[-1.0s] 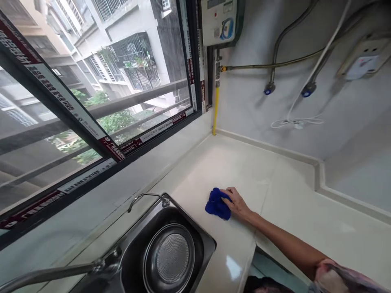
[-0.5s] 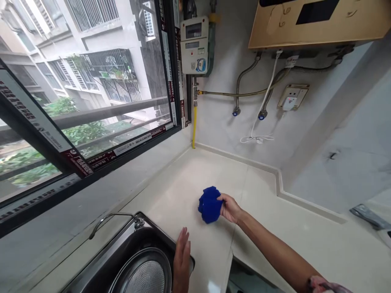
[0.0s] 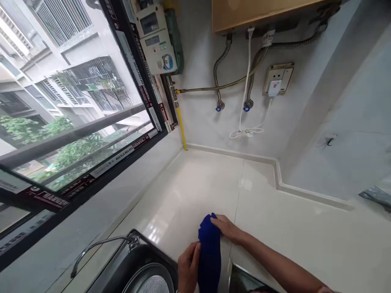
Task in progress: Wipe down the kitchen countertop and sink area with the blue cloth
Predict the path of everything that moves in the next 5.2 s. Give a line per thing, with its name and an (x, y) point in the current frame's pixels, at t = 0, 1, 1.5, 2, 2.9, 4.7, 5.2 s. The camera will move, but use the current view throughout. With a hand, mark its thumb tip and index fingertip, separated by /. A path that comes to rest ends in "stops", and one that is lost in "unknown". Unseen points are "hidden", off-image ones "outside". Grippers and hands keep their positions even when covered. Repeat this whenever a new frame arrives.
blue cloth: (209, 251) (195, 215) (224, 219) (225, 207) (239, 215) (270, 242) (257, 195)
left hand: (198, 245)/(201, 244) (167, 206)/(163, 202) (199, 217)/(197, 221) (204, 206)/(200, 211) (230, 243)/(229, 241) unknown
right hand: (209, 216)/(210, 227) (228, 197)/(236, 208) (238, 214)/(240, 217) (241, 193)/(236, 190) (268, 232)/(263, 229) (272, 248)/(269, 226) (256, 194)/(255, 181)

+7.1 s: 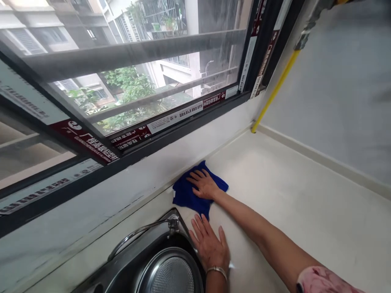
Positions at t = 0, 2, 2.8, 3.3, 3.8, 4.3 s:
blue cloth: (197, 190) (201, 196) (217, 148) (164, 164) (154, 187) (180, 156)
right hand: (192, 190)/(186, 178) (200, 202)/(192, 189) (223, 141)/(222, 137) (154, 176)/(147, 171) (156, 194)/(154, 200) (169, 169)/(164, 160)

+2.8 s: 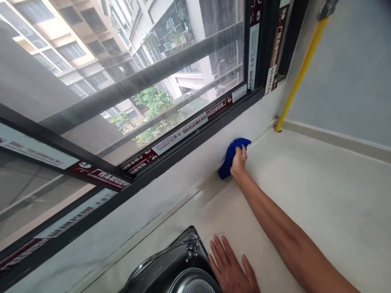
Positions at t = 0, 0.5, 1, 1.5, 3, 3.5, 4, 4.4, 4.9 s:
blue cloth: (233, 157) (178, 181) (171, 205) (192, 171) (149, 229) (184, 203) (223, 175) (191, 201) (162, 232)
left hand: (239, 256)/(222, 239) (249, 258)/(228, 241) (246, 257)/(223, 241) (250, 265)/(226, 244) unknown
right hand: (239, 148)/(238, 143) (168, 195)/(162, 188) (172, 213)/(171, 217) (182, 186)/(177, 176) (149, 239)/(140, 244) (185, 215)/(177, 212) (218, 183)/(215, 176) (187, 217)/(182, 208) (162, 247)/(155, 246)

